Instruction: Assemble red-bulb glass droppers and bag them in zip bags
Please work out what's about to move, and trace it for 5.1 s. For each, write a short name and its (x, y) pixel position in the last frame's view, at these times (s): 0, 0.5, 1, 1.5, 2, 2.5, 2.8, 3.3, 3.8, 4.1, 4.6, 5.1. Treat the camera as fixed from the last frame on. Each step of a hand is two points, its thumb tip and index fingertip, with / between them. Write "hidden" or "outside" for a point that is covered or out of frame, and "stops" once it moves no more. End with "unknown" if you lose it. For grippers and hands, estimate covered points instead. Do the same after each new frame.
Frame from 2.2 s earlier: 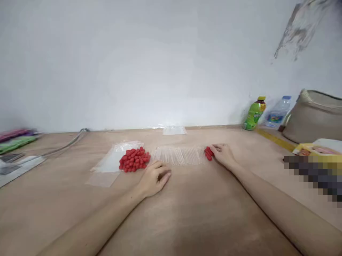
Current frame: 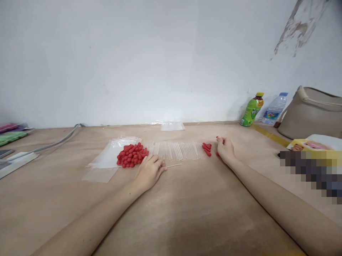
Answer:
red rubber bulb: (218, 139) (217, 133) (186, 154) (185, 158) (185, 161) (186, 160) (187, 163) (187, 160) (189, 162) (188, 164) (189, 161) (190, 164)
red rubber bulb: hidden (214, 153) (235, 144) stops
clear glass dropper tube: (172, 166) (172, 163) (175, 157) (174, 159) (175, 162) (176, 161) (176, 164) (175, 161) (176, 163) stops
left hand: (166, 167)/(163, 169) (170, 163)/(170, 165) (169, 160)/(173, 159) (170, 160)/(175, 161) (172, 163)/(176, 163) (170, 162)/(176, 162) (169, 164)/(176, 164) (172, 164)/(174, 162) (171, 165)/(175, 162) (173, 166)/(177, 165) (173, 165)/(176, 162) (172, 167)/(176, 165)
right hand: (219, 136)/(218, 140) (218, 132)/(216, 135) (186, 157)/(182, 157) (185, 160)/(181, 161) (184, 162)/(182, 164) (182, 162)/(181, 163) (182, 166)/(181, 167) (183, 163)/(182, 162) (184, 165)/(183, 163) (184, 167)/(182, 166) (185, 164)/(184, 163) (185, 167)/(183, 166)

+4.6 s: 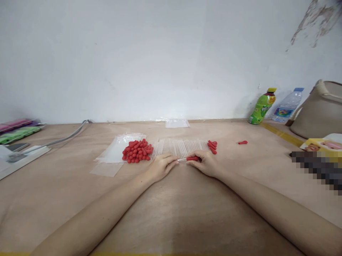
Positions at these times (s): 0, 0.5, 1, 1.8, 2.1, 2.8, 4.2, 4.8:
red rubber bulb: (193, 159) (195, 161) (194, 157) (216, 135) (214, 139) stops
red rubber bulb: (243, 143) (243, 143) (243, 143) (243, 143) (243, 143) (240, 143) (188, 151) (188, 152)
clear glass dropper tube: (181, 160) (181, 162) (181, 159) (218, 146) (220, 148) stops
clear glass dropper tube: hidden hidden hidden hidden hidden (166, 154) (178, 151) (179, 152)
left hand: (177, 162)/(180, 159) (176, 163)/(180, 162) (176, 161)/(178, 160) (174, 161)/(177, 155) (174, 161)/(177, 157) (171, 155)/(171, 155) (171, 154)/(177, 151) (170, 156)/(178, 153)
right hand: (189, 161)/(188, 160) (189, 164)/(187, 163) (188, 161)/(186, 159) (214, 138)/(215, 136) (217, 137)/(220, 139) (240, 144)/(241, 143) (188, 155)/(183, 152) (188, 154)/(184, 154)

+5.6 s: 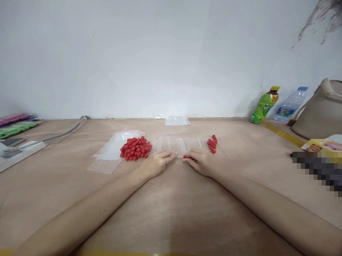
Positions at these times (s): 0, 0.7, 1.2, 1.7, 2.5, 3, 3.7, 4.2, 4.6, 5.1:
red rubber bulb: (187, 157) (190, 155) (188, 158) (188, 155) (224, 133) (218, 139) stops
clear glass dropper tube: (178, 156) (177, 155) (176, 158) (177, 155) (227, 144) (224, 149) stops
clear glass dropper tube: hidden hidden hidden hidden hidden hidden (199, 145) (187, 141) (163, 141) (172, 145)
left hand: (166, 158)/(178, 156) (173, 157)/(175, 156) (175, 158)/(177, 159) (175, 157)/(177, 158) (175, 155)/(178, 154) (175, 156)/(178, 155) (176, 156)/(177, 155) (176, 151)/(178, 148) (167, 143)/(169, 147) (169, 148)/(172, 147)
right hand: (185, 159)/(184, 160) (187, 158)/(186, 158) (185, 160)/(184, 160) (184, 158)/(182, 158) (223, 137)/(222, 133) (220, 136)/(222, 133) (198, 145)/(204, 151) (191, 145)/(193, 149) (193, 140)/(196, 142) (210, 138)/(210, 140)

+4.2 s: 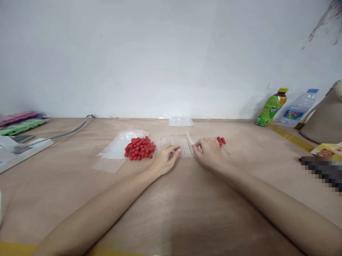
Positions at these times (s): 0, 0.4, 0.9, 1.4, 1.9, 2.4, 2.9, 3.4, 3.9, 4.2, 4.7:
red rubber bulb: hidden hidden (215, 143) (191, 148) (191, 148) (192, 151) (190, 157) (193, 153) (191, 156) (190, 156) (203, 137)
clear glass dropper tube: (191, 142) (167, 141) (176, 145) (179, 146) (181, 149) (183, 152) (182, 156) (182, 154) (182, 156) (181, 156) (190, 146)
left hand: (180, 152)/(182, 149) (171, 143)/(174, 147) (173, 148)/(176, 148) (174, 149)/(178, 148) (176, 152)/(180, 149) (174, 155)/(183, 151) (172, 157)/(181, 156) (177, 156)/(180, 153) (178, 158)/(181, 157) (179, 158)/(181, 157) (181, 157)/(182, 149)
right hand: (195, 146)/(197, 150) (198, 141)/(200, 143) (215, 140)/(215, 142) (190, 150)/(188, 146) (190, 151)/(186, 150) (191, 153)/(187, 153) (190, 159)/(186, 159) (192, 155)/(189, 155) (190, 159)/(187, 158) (188, 159)/(187, 158) (202, 135)/(203, 133)

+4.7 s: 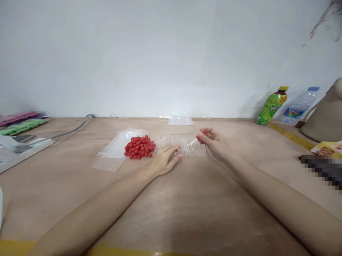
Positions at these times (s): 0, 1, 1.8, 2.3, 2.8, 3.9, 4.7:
red rubber bulb: (202, 136) (221, 137) stops
red rubber bulb: (217, 146) (217, 146) (192, 146) (192, 150) (193, 149) (192, 154) (193, 156)
clear glass dropper tube: (189, 144) (226, 148) stops
clear glass dropper tube: hidden hidden hidden (170, 140) (178, 137) (183, 154) (184, 155)
left hand: (180, 156)/(182, 148) (177, 154)/(177, 151) (173, 149)/(170, 145) (174, 140)/(168, 141) (175, 140)/(174, 140) (176, 155)/(183, 153) (178, 156)/(183, 154)
right hand: (201, 134)/(202, 131) (216, 138)/(219, 140) (193, 147)/(192, 142) (191, 153)/(187, 151) (191, 151)/(189, 147) (192, 155)/(187, 155) (191, 157)/(189, 158)

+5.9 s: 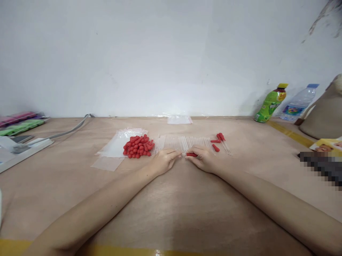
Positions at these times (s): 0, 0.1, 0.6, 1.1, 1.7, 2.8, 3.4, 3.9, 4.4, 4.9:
red rubber bulb: (191, 154) (192, 154) (191, 154) (194, 143) (230, 131) hidden (227, 138) stops
red rubber bulb: (215, 142) (215, 142) (215, 142) (215, 142) (215, 142) (215, 140) (190, 147) stops
clear glass dropper tube: (182, 154) (182, 154) (181, 155) (183, 148) (234, 143) hidden (231, 147) stops
clear glass dropper tube: hidden hidden hidden hidden hidden hidden hidden (178, 139) (180, 134) (181, 147)
left hand: (180, 157)/(184, 154) (180, 156)/(183, 154) (178, 156)/(183, 154) (179, 154)/(182, 147) (178, 152)/(180, 146) (176, 149)/(176, 146) (174, 145)/(173, 144) (181, 140)/(177, 143) (179, 136)/(177, 138) (176, 150)/(179, 149)
right hand: (188, 157)/(187, 157) (188, 157)/(187, 157) (187, 157)/(186, 156) (189, 146)/(189, 142) (226, 132)/(226, 131) (215, 139)/(217, 140) (192, 148)/(189, 146) (191, 149)/(189, 148) (193, 148)/(189, 147) (193, 151)/(187, 147)

